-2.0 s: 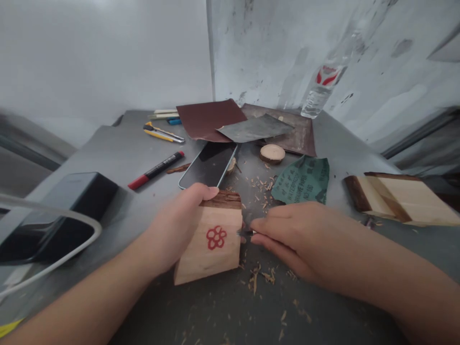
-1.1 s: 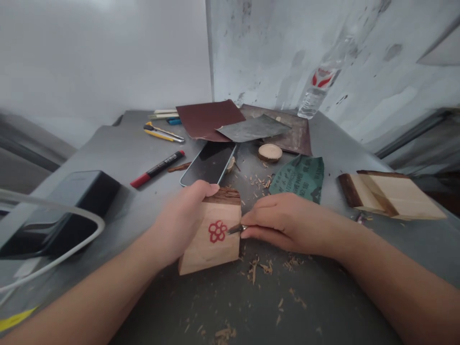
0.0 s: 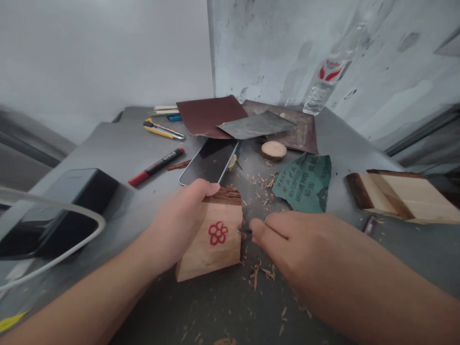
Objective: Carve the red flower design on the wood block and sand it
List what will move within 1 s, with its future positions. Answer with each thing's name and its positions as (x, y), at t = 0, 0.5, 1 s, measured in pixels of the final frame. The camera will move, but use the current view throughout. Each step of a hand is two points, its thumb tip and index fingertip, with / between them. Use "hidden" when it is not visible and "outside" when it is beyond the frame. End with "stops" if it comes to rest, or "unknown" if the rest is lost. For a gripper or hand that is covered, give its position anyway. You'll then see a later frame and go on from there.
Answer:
left hand: (223, 183)/(234, 200) (225, 183)/(231, 200) (223, 184)/(225, 204)
right hand: (283, 252)/(261, 258) (257, 234)/(256, 242) (256, 237)/(244, 238)

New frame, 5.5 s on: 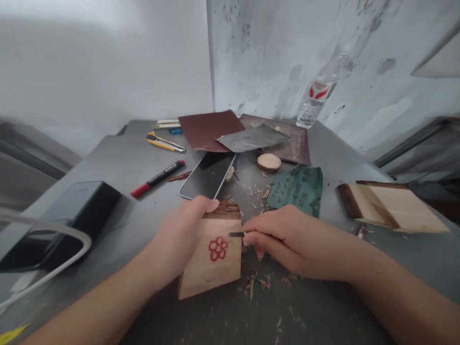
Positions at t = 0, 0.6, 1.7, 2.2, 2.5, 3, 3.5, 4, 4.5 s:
small carving knife: (243, 235) (249, 238) (242, 237) (249, 240) (249, 238) (245, 236) (243, 233) (242, 230) (249, 225)
left hand: (220, 195)/(223, 218) (221, 197)/(224, 217) (222, 206)/(227, 217) (219, 197)/(223, 219) stops
right hand: (248, 236)/(263, 255) (260, 243)/(261, 256) (243, 240)/(258, 259) (256, 243)/(270, 257) (258, 242)/(265, 261) (248, 238)/(265, 257) (246, 237)/(258, 253) (242, 236)/(247, 249) (250, 226)/(259, 245)

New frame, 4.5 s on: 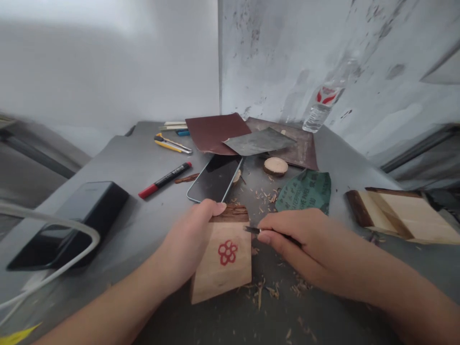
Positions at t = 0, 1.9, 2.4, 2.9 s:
left hand: (229, 199)/(231, 217) (230, 199)/(231, 217) (226, 201)/(238, 216) (229, 201)/(242, 217)
right hand: (260, 232)/(269, 251) (260, 244)/(270, 260) (252, 241)/(262, 257) (259, 230)/(259, 244)

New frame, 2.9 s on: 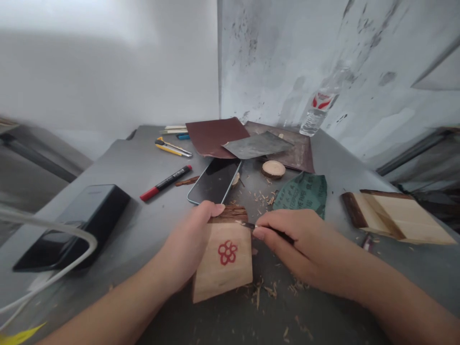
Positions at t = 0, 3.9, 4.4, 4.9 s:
small carving knife: (254, 226) (260, 241) (258, 240) (258, 237)
right hand: (257, 231)/(257, 245) (271, 244)/(280, 262) (264, 243)/(280, 264) (266, 239)/(276, 252)

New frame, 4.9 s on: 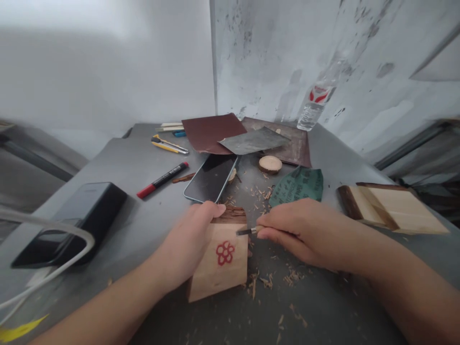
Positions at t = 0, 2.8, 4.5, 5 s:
wood block with red flower design: (222, 254) (221, 249) (217, 245) (221, 250)
small carving knife: (253, 230) (241, 228) (246, 224) (244, 222)
left hand: (229, 203)/(239, 218) (224, 199)/(228, 215) (224, 197)/(243, 213) (226, 199)/(243, 215)
right hand: (260, 231)/(270, 244) (257, 232)/(233, 222) (262, 228)/(235, 222) (262, 226)/(235, 215)

